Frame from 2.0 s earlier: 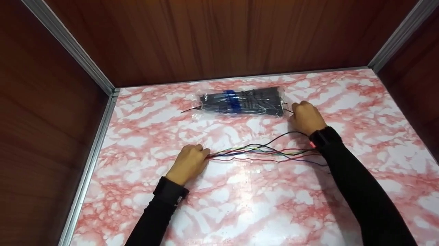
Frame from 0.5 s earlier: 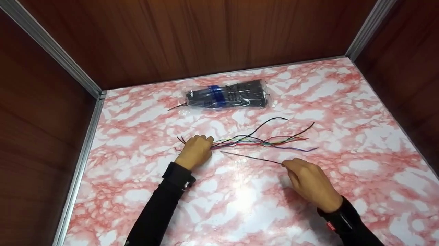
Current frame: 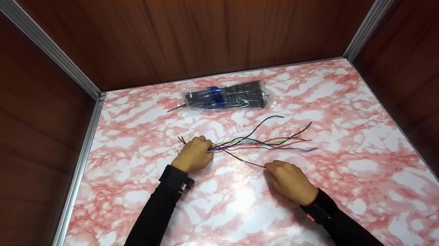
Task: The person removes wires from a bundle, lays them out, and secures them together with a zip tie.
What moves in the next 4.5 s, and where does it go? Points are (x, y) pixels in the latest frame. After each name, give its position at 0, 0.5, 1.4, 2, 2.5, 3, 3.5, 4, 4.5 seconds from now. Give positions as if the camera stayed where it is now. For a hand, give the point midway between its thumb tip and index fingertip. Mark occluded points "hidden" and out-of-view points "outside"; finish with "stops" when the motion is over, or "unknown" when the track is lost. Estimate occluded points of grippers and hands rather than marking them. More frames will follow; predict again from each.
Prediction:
bundle of colored wires: (245, 143) (244, 143) (235, 148) stops
black zip tie: (241, 160) (235, 157) (228, 158) (227, 155) (231, 154) (232, 155) stops
left hand: (212, 148) (211, 138) (220, 132) (220, 130) (223, 130) (229, 132) stops
right hand: (272, 170) (267, 170) (253, 154) (249, 147) (247, 136) (243, 134) (243, 136) stops

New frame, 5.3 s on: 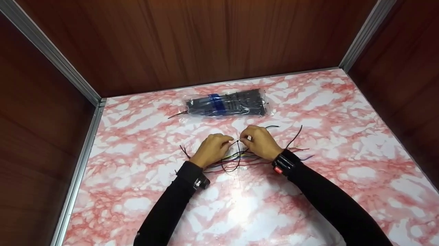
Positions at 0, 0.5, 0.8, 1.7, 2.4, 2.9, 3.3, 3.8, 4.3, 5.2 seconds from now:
black zip tie: (231, 171) (232, 172) (232, 173) (235, 145) (228, 147) (225, 149) (224, 150) (227, 148) (236, 141) (228, 141)
left hand: (237, 140) (244, 141) (241, 143) (230, 150) (219, 151) (216, 153) (218, 152) (218, 155) (215, 158) (215, 160)
right hand: (244, 138) (244, 140) (248, 140) (262, 134) (251, 155) (261, 155) (241, 145) (248, 135) (269, 120) (250, 140)

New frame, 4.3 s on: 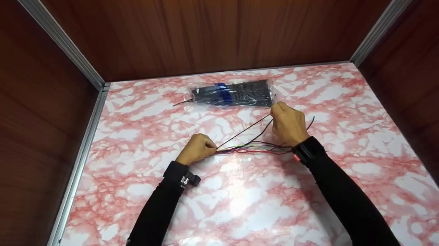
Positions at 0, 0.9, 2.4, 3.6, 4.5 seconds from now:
bundle of colored wires: (247, 148) (245, 148) (245, 149) (244, 145) (243, 127)
black zip tie: (242, 132) (234, 132) (239, 127) (218, 118) (204, 98)
left hand: (220, 148) (220, 150) (223, 154) (216, 143) (211, 129)
right hand: (277, 112) (256, 131) (257, 149) (271, 144) (277, 124)

